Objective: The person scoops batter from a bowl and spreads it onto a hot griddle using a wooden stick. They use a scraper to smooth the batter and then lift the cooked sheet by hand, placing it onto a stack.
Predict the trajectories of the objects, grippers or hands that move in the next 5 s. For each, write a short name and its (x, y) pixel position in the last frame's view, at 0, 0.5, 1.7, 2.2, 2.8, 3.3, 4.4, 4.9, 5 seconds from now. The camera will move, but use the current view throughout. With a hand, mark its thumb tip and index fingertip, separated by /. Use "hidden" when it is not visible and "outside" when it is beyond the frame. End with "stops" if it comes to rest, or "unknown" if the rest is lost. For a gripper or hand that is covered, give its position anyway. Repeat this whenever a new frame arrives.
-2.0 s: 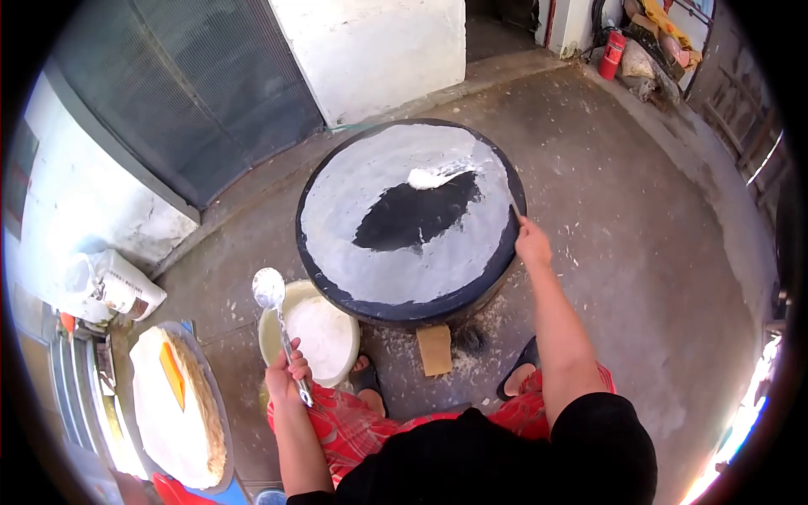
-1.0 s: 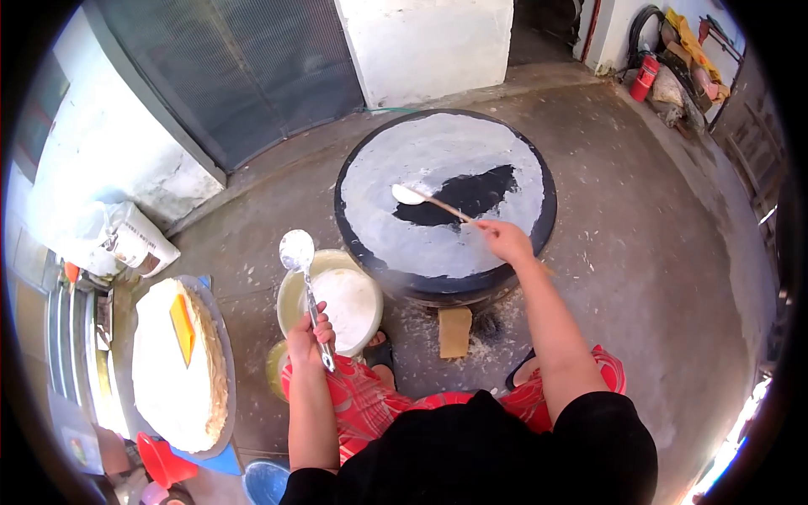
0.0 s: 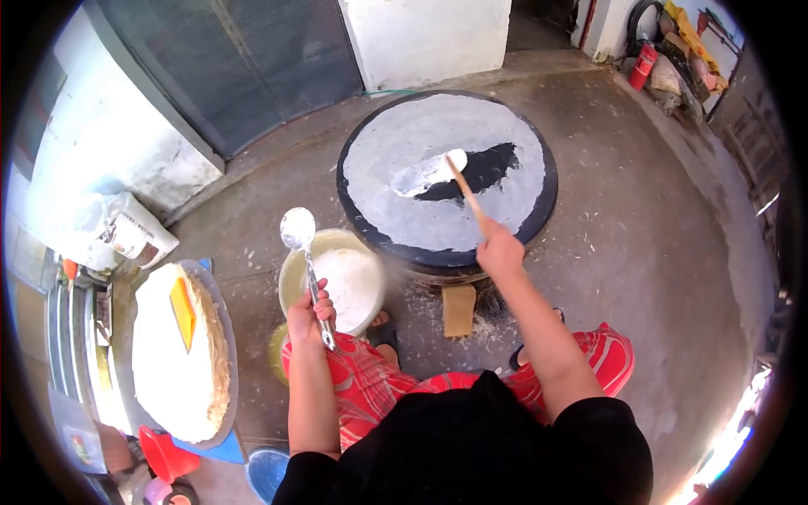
wooden spreading stick: (475, 206) (471, 209) (533, 200) (536, 207) (491, 219) (482, 247) (504, 251) (485, 265) (496, 261)
metal ladle: (311, 270) (316, 266) (333, 263) (330, 268) (317, 275) (318, 277) (370, 278) (409, 269) (413, 266)
left hand: (308, 289)/(323, 281) (309, 286)/(324, 279) (315, 282)/(331, 276) (316, 284)/(330, 278) (311, 287)/(326, 281) (311, 288)/(325, 283) (348, 299)/(368, 296) (407, 287)/(415, 290) (414, 285)/(420, 288)
right hand: (491, 244)/(487, 221) (495, 245)/(492, 222) (560, 223)/(553, 219) (541, 232)/(538, 223) (508, 260)/(503, 238) (502, 286)/(503, 260) (524, 271)/(519, 259) (501, 296)/(496, 283) (502, 298)/(499, 283)

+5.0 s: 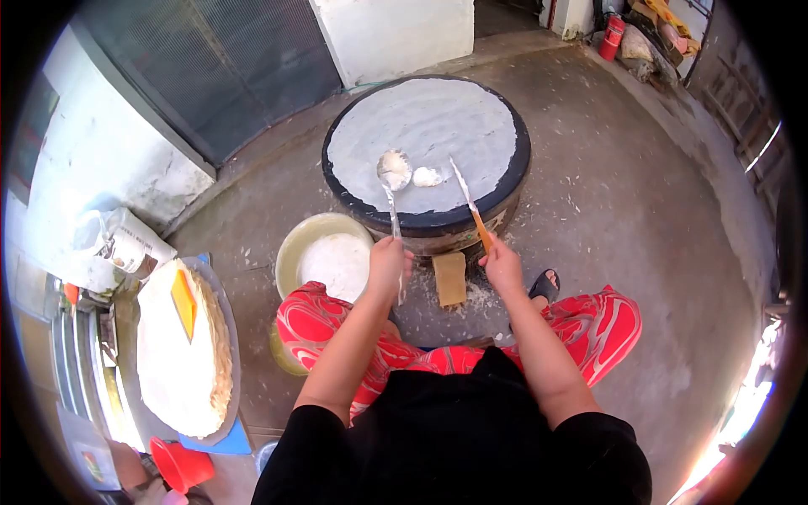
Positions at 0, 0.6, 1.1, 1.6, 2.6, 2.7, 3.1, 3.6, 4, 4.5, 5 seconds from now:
wooden spreading stick: (476, 216) (489, 218) (442, 223) (421, 220) (468, 228) (486, 232) (471, 220) (511, 200) (502, 181) (502, 191) (437, 213)
metal ladle: (394, 217) (358, 199) (275, 262) (294, 292) (319, 274) stops
left hand: (398, 240)/(405, 244) (342, 231)/(366, 216) (270, 281)/(286, 276) (294, 303)/(297, 304) (308, 322)/(315, 318) (296, 321)/(301, 317) (262, 238)/(257, 229) (327, 187)/(329, 180) (330, 181)/(336, 178) stops
right hand: (487, 250)/(483, 237) (484, 233)/(483, 223) (463, 247)/(455, 242) (439, 243)/(437, 229) (493, 270)/(487, 252) (499, 270)/(495, 252) (478, 265)/(484, 232) (519, 218)/(521, 203) (504, 197)/(504, 184) (507, 217)/(505, 203) (461, 242)/(456, 222)

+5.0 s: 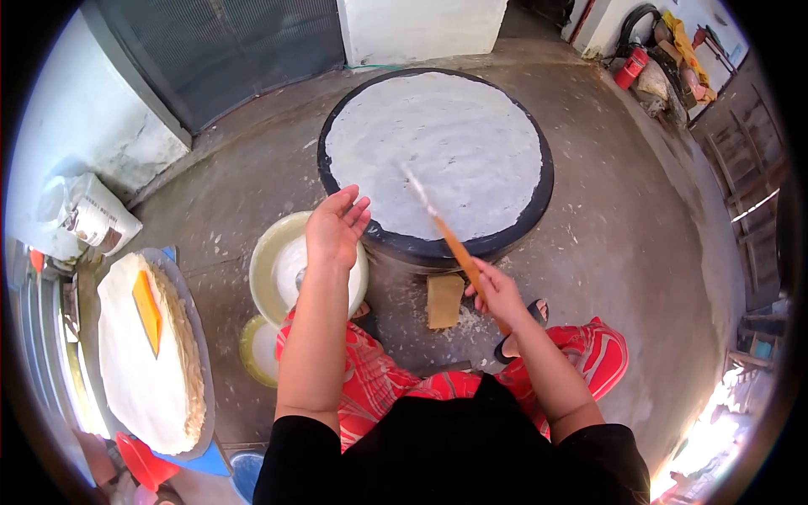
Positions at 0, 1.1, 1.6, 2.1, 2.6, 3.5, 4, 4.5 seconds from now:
wooden spreading stick: (454, 245) (425, 138) (455, 170) (451, 235) (471, 205) (495, 219) (472, 239) (426, 230)
right hand: (478, 282)/(474, 258) (432, 160)/(430, 154) (465, 188)/(461, 176) (475, 260)/(468, 245) (487, 257)/(487, 236) (504, 251)/(501, 232) (503, 279)/(493, 263) (453, 259)/(445, 246)

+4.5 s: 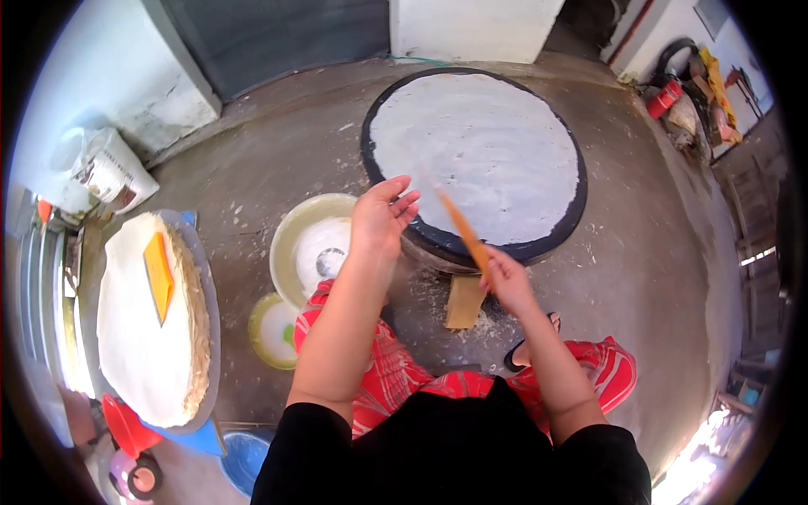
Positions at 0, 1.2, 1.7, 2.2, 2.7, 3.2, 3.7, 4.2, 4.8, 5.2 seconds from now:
wooden spreading stick: (465, 230) (378, 263) stops
orange plastic scraper: (158, 275) (155, 266) (233, 219) (554, 227) (595, 168) (553, 96) (445, 55) (363, 184) (591, 175) (556, 252)
left hand: (397, 184)/(403, 179) (165, 293)/(167, 294) (197, 281)/(201, 267) (371, 298)/(371, 260) (368, 305)/(350, 275) (375, 259)/(359, 237) (366, 258)/(347, 246) (356, 290)/(336, 270) (318, 334)/(308, 313) (322, 329)/(314, 311)
right hand: (490, 262)/(483, 248) (451, 333)/(448, 324) (449, 301)/(460, 268) (564, 228)/(578, 215) (600, 171)/(616, 162) (566, 103)/(569, 89) (462, 53)/(452, 39) (354, 166)/(349, 171) (595, 178)/(602, 177) (559, 261)/(571, 257)

